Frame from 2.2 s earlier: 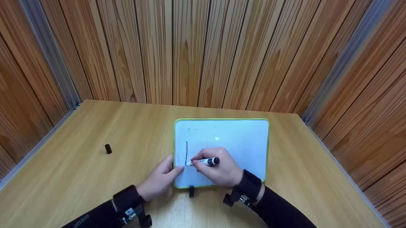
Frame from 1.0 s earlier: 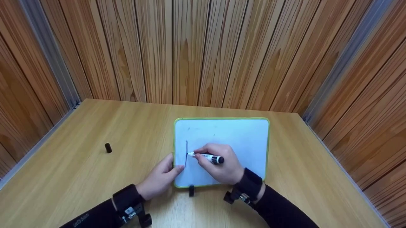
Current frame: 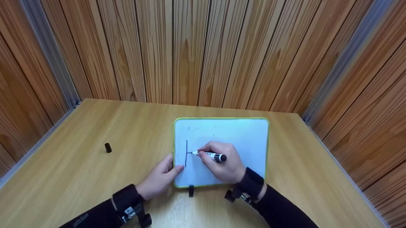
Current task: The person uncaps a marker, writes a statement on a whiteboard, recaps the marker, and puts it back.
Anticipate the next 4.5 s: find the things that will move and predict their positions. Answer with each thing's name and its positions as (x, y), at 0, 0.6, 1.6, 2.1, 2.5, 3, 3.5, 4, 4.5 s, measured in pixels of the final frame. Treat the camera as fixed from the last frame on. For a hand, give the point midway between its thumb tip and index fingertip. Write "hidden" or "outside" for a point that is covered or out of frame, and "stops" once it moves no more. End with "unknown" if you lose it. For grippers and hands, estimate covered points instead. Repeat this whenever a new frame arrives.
right hand: (201, 154) (204, 153) (206, 153) (207, 146) (207, 146) (207, 150) (206, 156) (205, 162) (205, 164)

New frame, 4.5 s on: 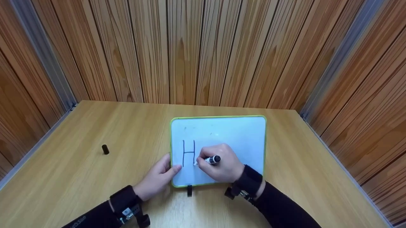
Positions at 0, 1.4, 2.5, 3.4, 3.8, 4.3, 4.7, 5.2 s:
black and white marker: (209, 161) (215, 156) (216, 154) (214, 156) (217, 154) (221, 150) (227, 143) (229, 145)
right hand: (202, 163) (207, 156) (208, 153) (207, 159) (209, 157) (215, 152) (221, 143) (221, 143)

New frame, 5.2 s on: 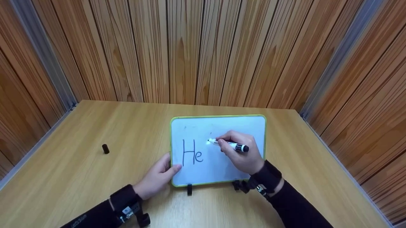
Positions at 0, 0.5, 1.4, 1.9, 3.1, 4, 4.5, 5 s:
black and white marker: (229, 144) (225, 146) (224, 146) (225, 149) (222, 156) (223, 156) (230, 147) (230, 145)
right hand: (221, 143) (217, 144) (216, 144) (217, 148) (215, 159) (217, 159) (223, 147) (222, 143)

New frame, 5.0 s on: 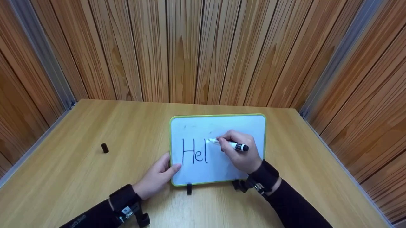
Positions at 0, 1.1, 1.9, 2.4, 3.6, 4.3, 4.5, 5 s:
black and white marker: (230, 144) (228, 147) (226, 152) (225, 153) (231, 149) stops
right hand: (222, 142) (220, 146) (219, 154) (218, 156) (224, 152) stops

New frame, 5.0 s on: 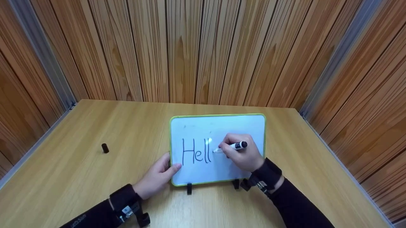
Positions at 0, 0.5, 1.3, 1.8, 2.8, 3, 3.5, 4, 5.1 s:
black and white marker: (232, 147) (233, 146) (231, 147) (228, 151) (234, 145) (234, 145) (234, 145) (234, 145) (249, 145)
right hand: (226, 150) (228, 147) (225, 149) (223, 153) (229, 147) (228, 147) (226, 146) (227, 146) (242, 142)

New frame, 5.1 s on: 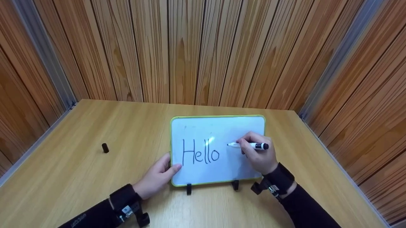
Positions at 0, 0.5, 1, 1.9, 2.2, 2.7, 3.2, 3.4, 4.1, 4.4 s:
right hand: (242, 143) (241, 145) (241, 145) (240, 145) (240, 145) (240, 149) (241, 152) (240, 152) (243, 146) (244, 144)

